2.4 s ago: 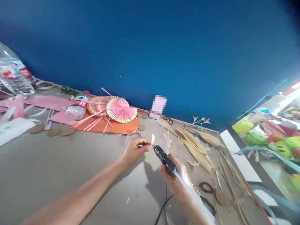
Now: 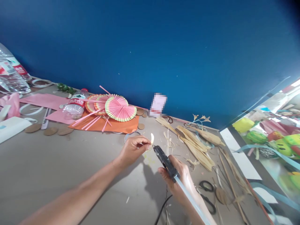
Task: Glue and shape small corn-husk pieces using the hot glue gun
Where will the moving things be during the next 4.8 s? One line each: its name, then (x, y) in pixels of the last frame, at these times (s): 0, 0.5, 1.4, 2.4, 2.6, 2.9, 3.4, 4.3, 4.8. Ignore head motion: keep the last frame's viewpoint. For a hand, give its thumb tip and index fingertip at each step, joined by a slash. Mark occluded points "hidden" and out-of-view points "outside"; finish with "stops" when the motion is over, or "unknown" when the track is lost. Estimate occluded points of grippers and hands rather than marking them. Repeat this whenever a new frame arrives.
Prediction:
small corn-husk petal on a stem: (152, 139) (152, 139) (153, 139) (153, 140) (153, 140) (153, 141) (153, 142) (154, 142) (138, 126)
left hand: (151, 145)/(151, 148) (151, 145)/(151, 149) (151, 145)/(151, 148) (149, 144)/(151, 147) (149, 145)/(151, 146) (149, 145)/(152, 147) (149, 144)/(152, 147) (149, 144)/(152, 147) (139, 131)/(138, 133)
right hand: (160, 166)/(169, 173) (161, 166)/(168, 171) (163, 165)/(170, 171) (161, 168)/(168, 172) (161, 168)/(170, 173) (161, 168)/(171, 173) (161, 168)/(171, 174) (161, 168)/(171, 174) (161, 168)/(164, 160)

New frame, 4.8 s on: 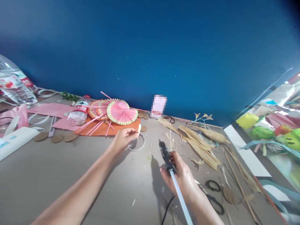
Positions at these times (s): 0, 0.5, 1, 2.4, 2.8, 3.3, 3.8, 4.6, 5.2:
black hot glue gun: (167, 158) (154, 163) (152, 159) (154, 161) stops
small corn-husk petal on a stem: (139, 129) (145, 136) (148, 135) (157, 145) (157, 143) (158, 145) (159, 147) (157, 144) (158, 146)
left hand: (141, 134)/(140, 135) (147, 141)/(145, 141) (151, 141)/(149, 143) (156, 151)/(157, 156) (157, 149)/(156, 152) (158, 152)/(157, 153) stops
right hand: (165, 169)/(167, 161) (163, 173)/(158, 165) (156, 168)/(155, 159) (157, 152)/(156, 151) (156, 152)/(155, 149) (158, 151)/(157, 151) (159, 151)/(159, 155) (157, 153)/(157, 151) (159, 152)/(159, 154)

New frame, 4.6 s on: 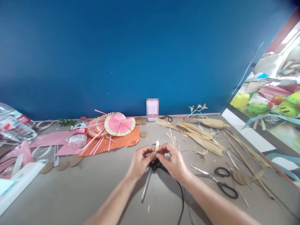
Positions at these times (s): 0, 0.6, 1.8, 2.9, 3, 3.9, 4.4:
small corn-husk petal on a stem: (157, 146) (159, 148) (157, 147) (145, 139) (145, 139) (149, 142) (149, 142)
small corn-husk petal: hidden hidden hidden hidden (170, 134) (153, 141) (155, 143)
left hand: (158, 152)/(157, 154) (158, 154)/(158, 155) (157, 152)/(156, 154) (147, 143)/(148, 143) (147, 143)/(148, 143) (152, 147)/(154, 147) (154, 148)/(155, 148)
right hand: (159, 155)/(159, 153) (161, 154)/(161, 156) (161, 155)/(159, 155) (172, 137)/(172, 140) (173, 136)/(172, 140) (156, 148)/(154, 150) (157, 149)/(154, 150)

